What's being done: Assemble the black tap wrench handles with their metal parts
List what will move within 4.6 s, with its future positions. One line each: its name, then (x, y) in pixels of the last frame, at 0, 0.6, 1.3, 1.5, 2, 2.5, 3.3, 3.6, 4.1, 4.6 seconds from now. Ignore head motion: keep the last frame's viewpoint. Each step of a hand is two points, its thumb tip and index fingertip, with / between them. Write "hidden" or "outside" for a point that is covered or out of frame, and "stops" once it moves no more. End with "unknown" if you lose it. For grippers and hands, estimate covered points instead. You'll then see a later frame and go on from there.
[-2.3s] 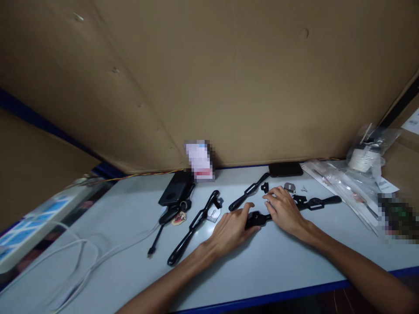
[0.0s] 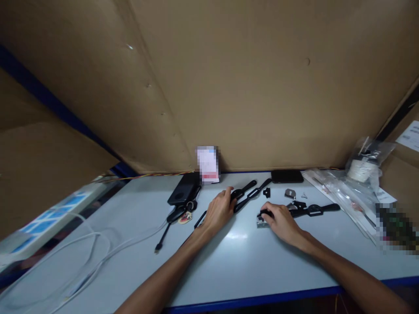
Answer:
black two-handled wrench body: (314, 210) (314, 210) (283, 215) (274, 216) (266, 220) (267, 221) (281, 225) (261, 229) (264, 232) (265, 232)
black cap with metal blade: (264, 218) (249, 205) stops
gray slotted metal blade: (291, 206) (291, 206) (291, 206) (291, 206) (291, 206) (291, 206) (291, 206) (291, 206) (260, 206) (262, 209)
left hand: (232, 200)/(233, 192) (250, 213)/(255, 210) (258, 228)/(266, 215) (276, 273)/(290, 249) (283, 279)/(290, 243) (258, 244)/(257, 245) (238, 211)/(244, 214) (242, 209)/(249, 209) (258, 238)/(259, 231) (260, 238)/(259, 231)
right hand: (263, 216)/(258, 215) (310, 192)/(306, 192) unknown

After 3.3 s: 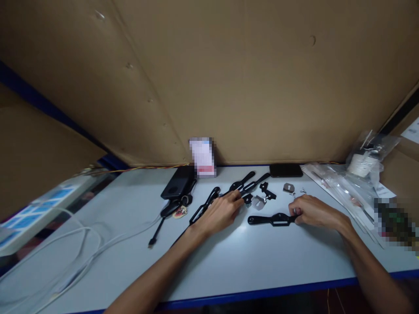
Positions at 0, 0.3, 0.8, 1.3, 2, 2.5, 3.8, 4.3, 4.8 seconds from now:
black two-handled wrench body: (280, 220) (259, 224) (262, 226) stops
gray slotted metal blade: (258, 203) (258, 203) (259, 202) (263, 204) (271, 206) (263, 218) (262, 225) stops
left hand: (235, 206)/(241, 209) (239, 204)/(247, 203) (256, 233)/(257, 226) (258, 233)/(257, 226) (260, 235)/(261, 219) (259, 233)/(253, 225) (260, 235)/(253, 224) (260, 233)/(254, 225) (256, 220)/(251, 220)
right hand: (300, 220)/(296, 222) (282, 205)/(277, 207) (264, 204)/(262, 201) (262, 207)/(262, 200) (271, 205)/(271, 201) (266, 216)/(268, 212) (266, 217)/(267, 221) (289, 181)/(287, 184) (283, 191)/(281, 193)

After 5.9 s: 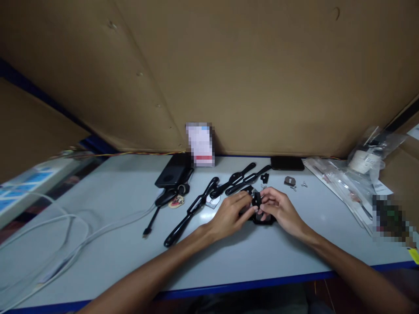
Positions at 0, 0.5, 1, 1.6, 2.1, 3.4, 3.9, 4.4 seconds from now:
black clamp cap: (256, 200) (259, 205) (264, 214) stops
left hand: (256, 206)/(251, 211) (256, 205)/(254, 210) (251, 200)/(254, 198) (251, 203)/(256, 202) stops
right hand: (258, 207)/(257, 198) (262, 204)/(261, 207) (272, 212)/(270, 216) (271, 216)/(271, 219) (271, 209)/(266, 209) (266, 209)/(265, 209) (264, 210)/(264, 210) (267, 207)/(262, 210)

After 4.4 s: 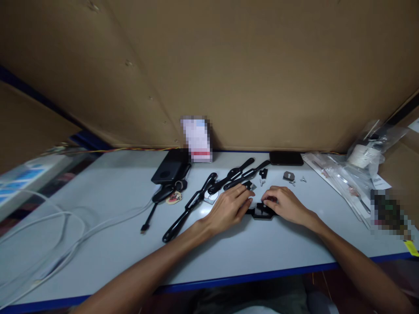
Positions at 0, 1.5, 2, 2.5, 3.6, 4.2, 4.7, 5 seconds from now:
right hand: (266, 201)/(261, 204) (270, 211)/(270, 216) (268, 205)/(268, 202) (267, 203)/(267, 207) stops

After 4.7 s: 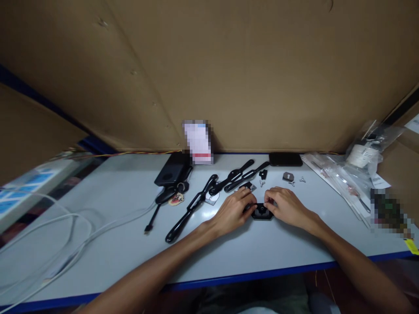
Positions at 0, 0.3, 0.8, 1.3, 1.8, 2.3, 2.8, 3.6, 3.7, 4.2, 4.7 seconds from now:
black clamp cap: (261, 208) (260, 209) (256, 191) (261, 210) (262, 210) (262, 210) (262, 210) (258, 211) stops
small silver thumbscrew: (262, 183) (262, 183) (262, 183) (262, 183) (262, 183) (264, 187) (269, 188) (260, 206) (260, 207) (259, 209) (258, 211)
left hand: (254, 205)/(255, 207) (254, 204)/(255, 207) (256, 199)/(252, 203) (245, 189)/(245, 194) (247, 191)/(247, 196) (249, 197)/(250, 202) (251, 204)/(255, 204) (260, 226)/(259, 207) (260, 226)/(259, 208) (261, 222)/(258, 207) (260, 223)/(254, 212)
right hand: (270, 203)/(267, 207) (269, 203)/(267, 207) (261, 195)/(263, 197) (264, 205)/(263, 210) (281, 176)/(276, 177) (268, 187)/(266, 188) (266, 192)/(265, 188) (263, 207)/(262, 212) (263, 205)/(262, 211) (262, 205)/(260, 211) (261, 207)/(258, 213)

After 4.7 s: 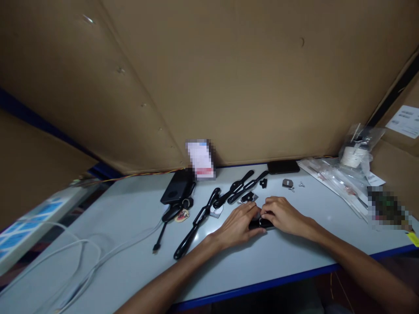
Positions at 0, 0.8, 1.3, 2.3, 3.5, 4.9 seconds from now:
right hand: (264, 214)/(262, 220) (263, 212)/(264, 220) (265, 213)/(261, 215) (264, 205)/(272, 215) (262, 207)/(275, 217) (280, 223)/(276, 220)

